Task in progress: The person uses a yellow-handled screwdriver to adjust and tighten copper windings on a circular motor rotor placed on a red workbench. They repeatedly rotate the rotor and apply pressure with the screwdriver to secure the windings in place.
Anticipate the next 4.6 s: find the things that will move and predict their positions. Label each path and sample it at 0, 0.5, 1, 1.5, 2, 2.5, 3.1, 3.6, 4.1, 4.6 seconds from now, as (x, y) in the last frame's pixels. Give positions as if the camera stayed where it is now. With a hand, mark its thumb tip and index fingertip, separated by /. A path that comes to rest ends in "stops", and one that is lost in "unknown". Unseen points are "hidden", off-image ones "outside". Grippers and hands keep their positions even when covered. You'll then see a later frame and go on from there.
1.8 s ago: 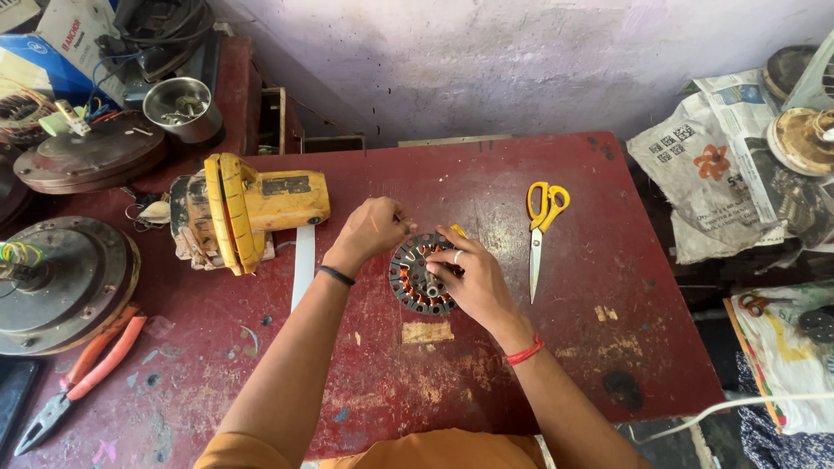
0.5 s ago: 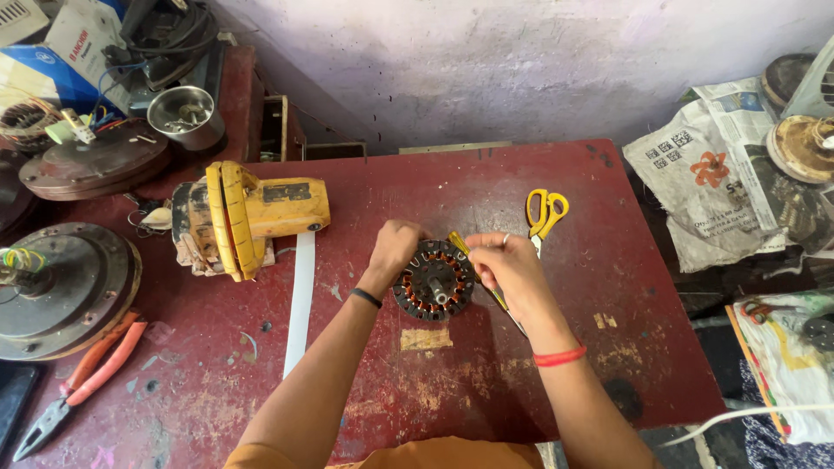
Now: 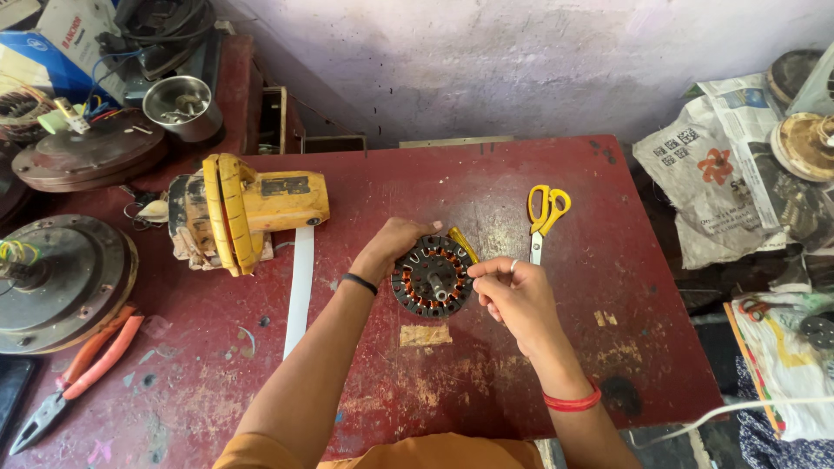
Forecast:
left hand: (439, 225)/(435, 239) (443, 227)/(439, 239) (436, 231)/(428, 243) (410, 245)/(423, 228) (419, 241)/(435, 236) (420, 240)/(438, 235) (410, 235)/(428, 232) (408, 229)/(428, 233) (411, 233)/(434, 232) (419, 230)/(427, 244)
right hand: (478, 283)/(470, 275) (472, 293)/(464, 284) (469, 311)/(456, 309) (474, 316)/(462, 305) (475, 319)/(464, 315) (452, 332)/(446, 332) (442, 328)/(435, 328) (439, 350)/(433, 351) (462, 316)/(454, 318) (457, 329)/(450, 331)

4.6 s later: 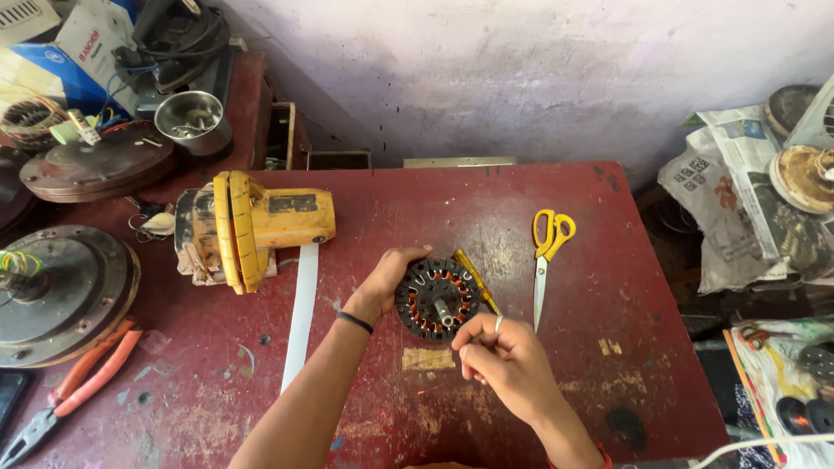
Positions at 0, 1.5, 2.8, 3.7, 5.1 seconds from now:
yellow-handled screwdriver: (486, 294) (486, 294) (458, 206) (542, 248) (506, 277)
left hand: (426, 247)/(434, 261) (436, 277)/(434, 259) (430, 270)/(433, 258) (443, 283)/(443, 263) (433, 327)/(429, 302)
right hand: (463, 349)/(456, 351) outside (441, 235)/(447, 227) (503, 246)/(495, 253) (467, 293)/(462, 294)

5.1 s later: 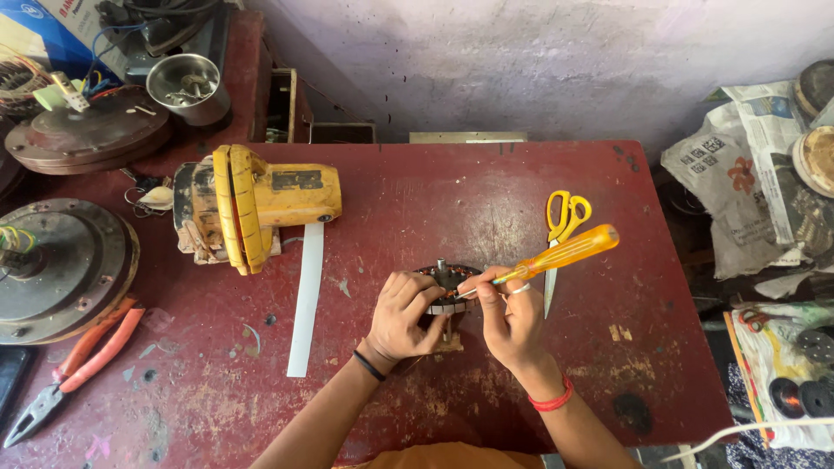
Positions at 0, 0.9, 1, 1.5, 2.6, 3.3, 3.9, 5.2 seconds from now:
yellow-handled screwdriver: (528, 268) (524, 220) (559, 226) (519, 273) stops
left hand: (443, 314)/(440, 289) (440, 309)/(446, 287) (441, 311)/(445, 290) (430, 313)/(446, 289) (435, 347)/(444, 334) (435, 323)/(436, 306) (436, 322)/(442, 283) (430, 345)/(439, 339)
right hand: (481, 282)/(475, 282) (486, 245)/(481, 251) (511, 253)/(505, 258) (516, 305)/(534, 298) (450, 369)/(451, 365) (450, 300)/(449, 288) (462, 317)/(468, 304) (451, 373)/(449, 368)

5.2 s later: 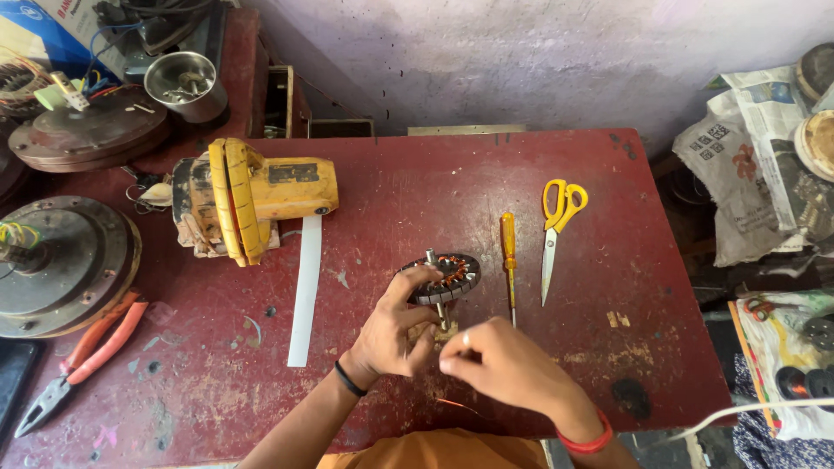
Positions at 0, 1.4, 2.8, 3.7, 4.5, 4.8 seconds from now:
yellow-handled screwdriver: (509, 264) (509, 264) (502, 264) (517, 212) (484, 228) (451, 192)
left hand: (426, 336)/(435, 330) (444, 310)/(441, 281) (437, 305)/(435, 273) (451, 298)/(439, 270) (440, 299)/(437, 278) (447, 301)/(440, 276)
right hand: (446, 362)/(444, 358) (470, 303)/(473, 297) (498, 302)/(504, 303) (465, 257)/(481, 240) (454, 269)/(466, 258) (444, 254)/(449, 239)

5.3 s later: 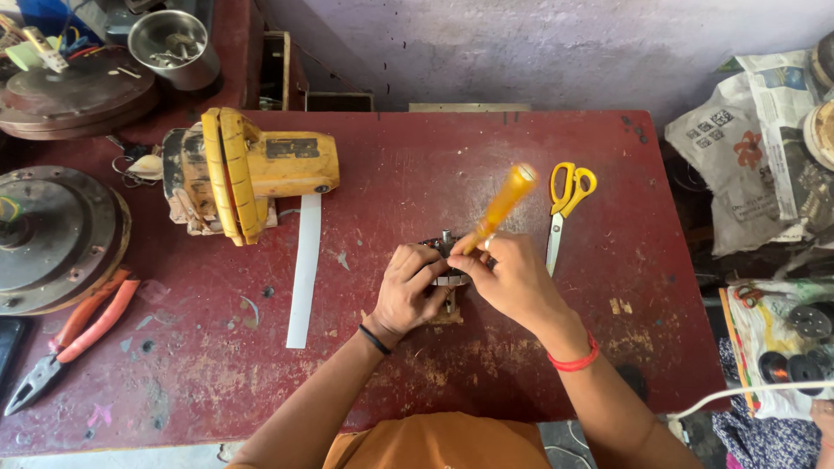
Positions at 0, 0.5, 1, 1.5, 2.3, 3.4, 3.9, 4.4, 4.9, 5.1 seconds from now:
circular motor rotor with copper windings: (444, 264) (450, 263) (450, 259) (448, 234) (446, 236) (457, 232) (463, 238) (463, 239) (457, 237) (451, 236)
yellow-handled screwdriver: (487, 224) (519, 185) (533, 249) (589, 252) stops
left hand: (445, 286)/(446, 262) (448, 287)/(431, 256) (393, 258)/(412, 268) (398, 227)/(425, 239) (451, 273)/(439, 270) (452, 255)/(470, 243) (454, 258)/(473, 225) (442, 259)/(470, 225) (434, 255)/(453, 225) (426, 247)/(445, 230)
right hand: (455, 258)/(459, 254) (478, 227)/(477, 228) (512, 285)/(528, 269) (478, 255)/(479, 233) (472, 256)/(470, 240) (448, 281)/(452, 266) (467, 278)/(460, 261) (481, 270)/(481, 265) (460, 268)/(457, 270) (450, 275)/(445, 281)

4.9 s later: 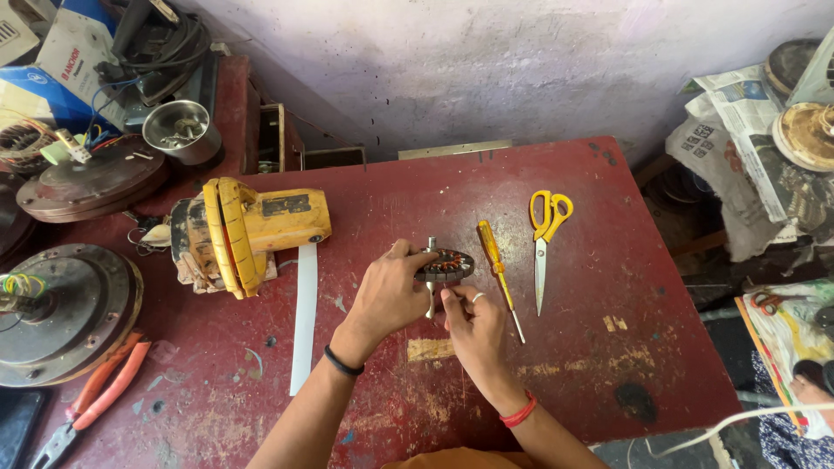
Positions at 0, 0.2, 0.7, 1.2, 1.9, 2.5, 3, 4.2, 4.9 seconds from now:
yellow-handled screwdriver: (498, 268) (498, 268) (498, 268) (494, 262) (502, 211) (469, 234) (446, 184) (529, 205) (486, 263)
left hand: (416, 284)/(432, 255) (409, 278)/(426, 261) (417, 285)/(434, 261) (442, 286)/(435, 263) (424, 290)/(411, 283) (427, 306)/(421, 305) (420, 306)/(429, 296) (430, 310)/(440, 299) (427, 315)/(432, 306)
right hand: (445, 295)/(444, 298) (438, 303)/(435, 310) (440, 354)/(445, 358) (492, 297)/(508, 295) (475, 238)/(479, 232) (439, 254)/(447, 253) (435, 230)/(439, 232) (512, 246)/(513, 255) (433, 292)/(439, 289)

